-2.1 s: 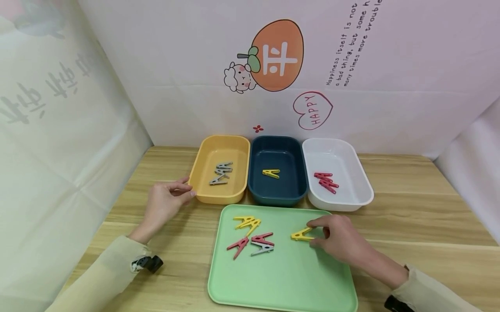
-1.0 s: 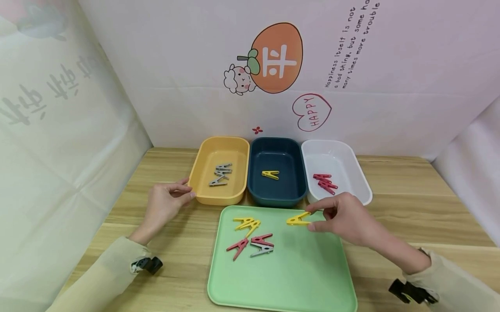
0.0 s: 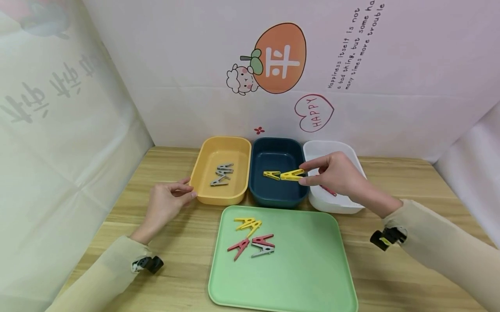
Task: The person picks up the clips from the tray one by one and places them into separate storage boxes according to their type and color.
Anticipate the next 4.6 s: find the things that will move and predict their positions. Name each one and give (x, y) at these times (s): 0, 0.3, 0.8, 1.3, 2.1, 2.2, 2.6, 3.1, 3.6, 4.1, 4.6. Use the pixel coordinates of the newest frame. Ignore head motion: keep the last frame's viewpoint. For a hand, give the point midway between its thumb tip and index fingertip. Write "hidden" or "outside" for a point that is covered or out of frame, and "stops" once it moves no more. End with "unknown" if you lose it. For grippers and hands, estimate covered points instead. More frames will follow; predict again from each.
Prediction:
yellow clip: (291, 175) (288, 166) (281, 158) (277, 157) (272, 159) (272, 159) (273, 168) stops
right hand: (305, 176) (302, 166) (293, 157) (288, 156) (282, 157) (282, 158) (285, 158) (290, 169) (298, 186) (308, 210) (309, 229)

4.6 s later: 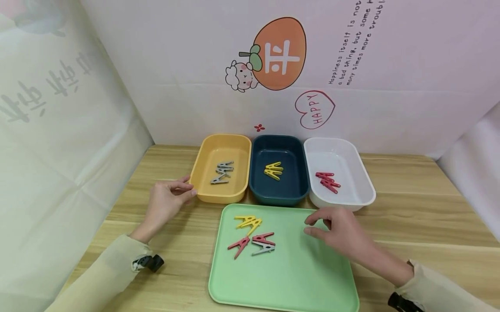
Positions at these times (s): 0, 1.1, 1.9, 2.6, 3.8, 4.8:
red clip: (263, 237) (263, 237) (262, 238) (264, 237) (282, 235) (298, 235)
right hand: (310, 227) (288, 238) (274, 237) (272, 237) (290, 238) (308, 239)

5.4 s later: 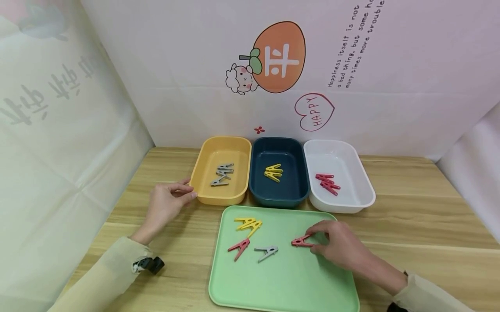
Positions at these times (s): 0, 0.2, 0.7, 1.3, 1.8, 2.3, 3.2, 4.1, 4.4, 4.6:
red clip: (302, 242) (303, 242) (306, 235) (309, 226) (313, 210) (323, 176) (330, 161) (326, 163) (324, 164) (326, 171)
right hand: (312, 243) (313, 242) (318, 236) (323, 225) (329, 207) (340, 176) (342, 160) (337, 162) (334, 162) (333, 164)

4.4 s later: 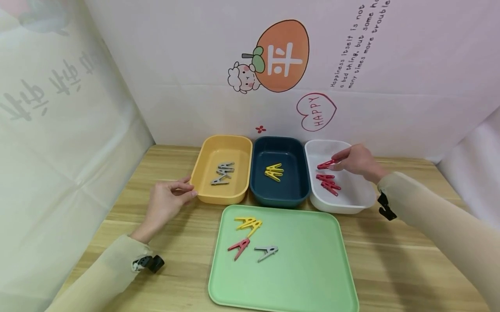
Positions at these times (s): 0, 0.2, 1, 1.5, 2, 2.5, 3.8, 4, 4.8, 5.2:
right hand: (336, 163) (334, 164) (335, 176) (334, 204) (330, 226) (324, 240) (282, 245) (275, 241) (259, 236) (267, 233)

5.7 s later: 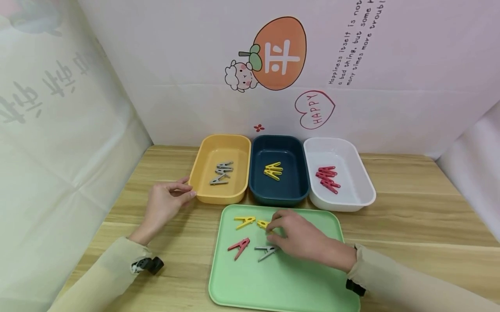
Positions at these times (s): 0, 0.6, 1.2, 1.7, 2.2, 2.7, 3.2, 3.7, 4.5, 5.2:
yellow clip: (265, 225) (270, 226) (286, 233) (295, 235) (301, 237) (302, 237) (302, 237) (303, 240) (299, 239) (292, 220)
right hand: (271, 237) (279, 229) (296, 236) (306, 239) (313, 239) (313, 239) (314, 239) (316, 239) (311, 239) (306, 221)

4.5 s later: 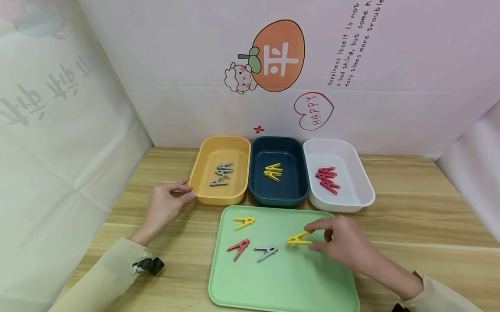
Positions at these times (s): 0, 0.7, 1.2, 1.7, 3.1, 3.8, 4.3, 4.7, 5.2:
yellow clip: (298, 239) (291, 220) (287, 200) (284, 185) (276, 157) (273, 152) (272, 152) (272, 154) (272, 161)
right hand: (311, 239) (305, 221) (301, 201) (299, 186) (288, 156) (285, 151) (283, 151) stops

